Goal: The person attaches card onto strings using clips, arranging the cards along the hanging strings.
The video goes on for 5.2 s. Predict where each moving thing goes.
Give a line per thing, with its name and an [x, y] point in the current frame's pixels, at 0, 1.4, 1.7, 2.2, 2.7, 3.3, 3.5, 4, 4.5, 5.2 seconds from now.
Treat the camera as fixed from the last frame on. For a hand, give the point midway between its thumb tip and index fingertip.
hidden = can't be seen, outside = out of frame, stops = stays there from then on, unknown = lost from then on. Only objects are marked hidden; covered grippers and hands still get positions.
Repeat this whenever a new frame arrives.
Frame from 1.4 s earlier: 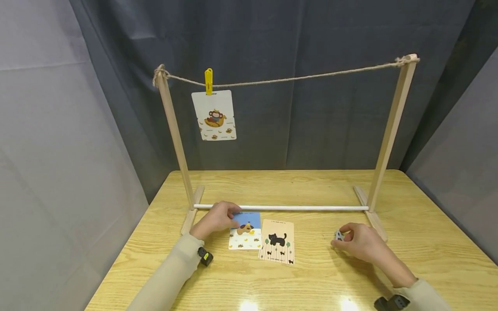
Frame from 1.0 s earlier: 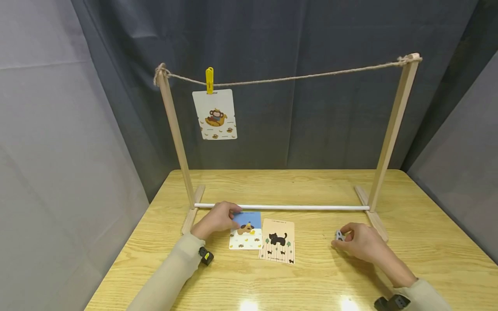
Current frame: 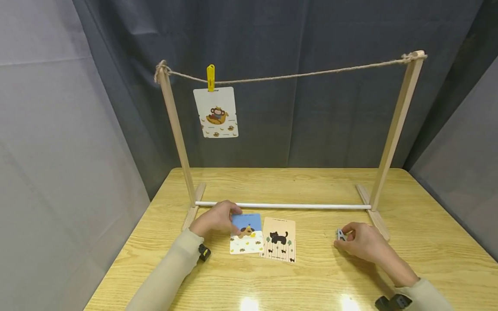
blue and white dog card: [247, 233] [245, 232] [244, 232] [241, 228] [240, 224] [240, 219] [237, 216] [240, 209] [240, 204] [241, 196]
gray clothespin: [341, 235] [336, 231] [333, 226] [323, 209] [314, 192] [311, 183] [311, 182] [313, 178] [314, 175] [312, 171]
left hand: [250, 221] [246, 218] [245, 217] [243, 213] [243, 207] [244, 202] [241, 200] [240, 198] [241, 196] [236, 191]
right hand: [344, 236] [342, 233] [340, 228] [328, 211] [322, 193] [320, 184] [321, 182] [322, 179] [323, 176] [321, 173]

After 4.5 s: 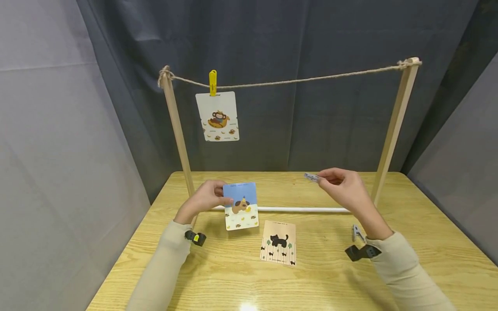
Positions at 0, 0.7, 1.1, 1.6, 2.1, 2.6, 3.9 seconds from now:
blue and white dog card: [240, 206] [242, 199] [242, 194] [243, 192] [248, 185] [252, 177] [262, 159]
gray clothespin: [314, 178] [312, 173] [310, 173] [313, 172] [316, 169] [316, 164] [315, 147]
left hand: [241, 198] [237, 194] [234, 191] [236, 188] [242, 180] [244, 173] [252, 156]
right hand: [322, 178] [320, 175] [322, 174] [324, 172] [328, 168] [327, 164] [327, 147]

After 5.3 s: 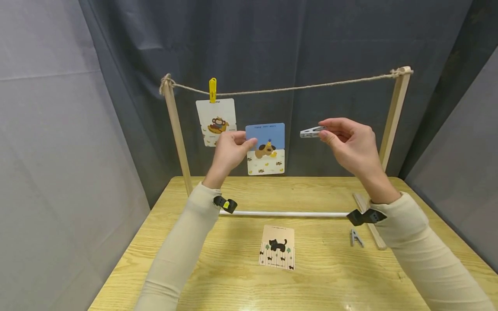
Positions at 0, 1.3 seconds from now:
blue and white dog card: [265, 149] [269, 132]
gray clothespin: [311, 132] [292, 95]
left hand: [263, 141] [265, 120]
right hand: [324, 131] [305, 90]

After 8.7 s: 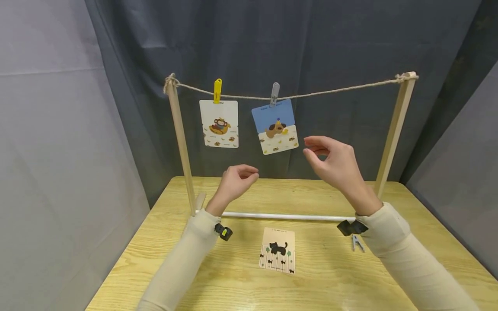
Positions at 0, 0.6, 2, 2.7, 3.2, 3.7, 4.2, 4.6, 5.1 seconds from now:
left hand: [265, 173] [271, 186] [278, 218] [278, 224] [279, 226] [279, 228] [278, 230] [278, 232] [278, 234]
right hand: [309, 146] [319, 170] [340, 212] [345, 220] [355, 226] [360, 233] [360, 238] stops

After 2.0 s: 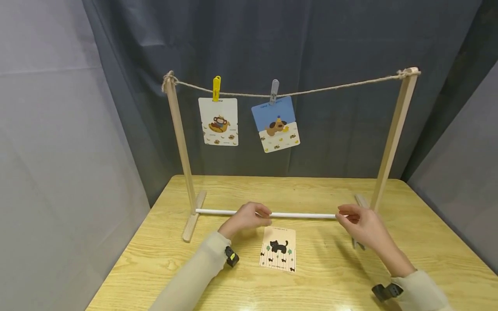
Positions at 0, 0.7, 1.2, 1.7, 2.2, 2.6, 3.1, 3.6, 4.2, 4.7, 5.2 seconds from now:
gray clothespin: [357, 244] [357, 244] [357, 244] [356, 237] [357, 237] [358, 238] [357, 237] [357, 238] [356, 237] stops
left hand: [279, 216] [279, 222] [279, 224] [279, 226] [279, 228] [279, 230] [278, 232] [278, 232] [278, 233] [278, 232] [278, 229]
right hand: [341, 210] [346, 218] [356, 224] [361, 231] [361, 236] stops

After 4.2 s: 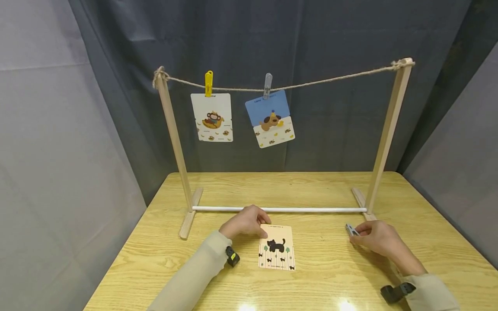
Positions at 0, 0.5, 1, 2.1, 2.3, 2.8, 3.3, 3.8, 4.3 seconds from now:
beige black-cat card: [276, 247] [277, 246] [276, 244] [278, 234] [278, 232] [279, 227] [281, 222] [281, 220] [281, 217]
gray clothespin: [352, 231] [351, 230] [350, 229] [350, 224] [350, 224] [350, 223] [350, 222] [349, 219] [349, 217]
left hand: [275, 229] [276, 228] [275, 225] [278, 213] [278, 212] [278, 208] [272, 206] stops
right hand: [357, 232] [357, 231] [357, 230] [356, 226] [356, 225] [356, 224] [356, 223] [354, 221] [353, 218]

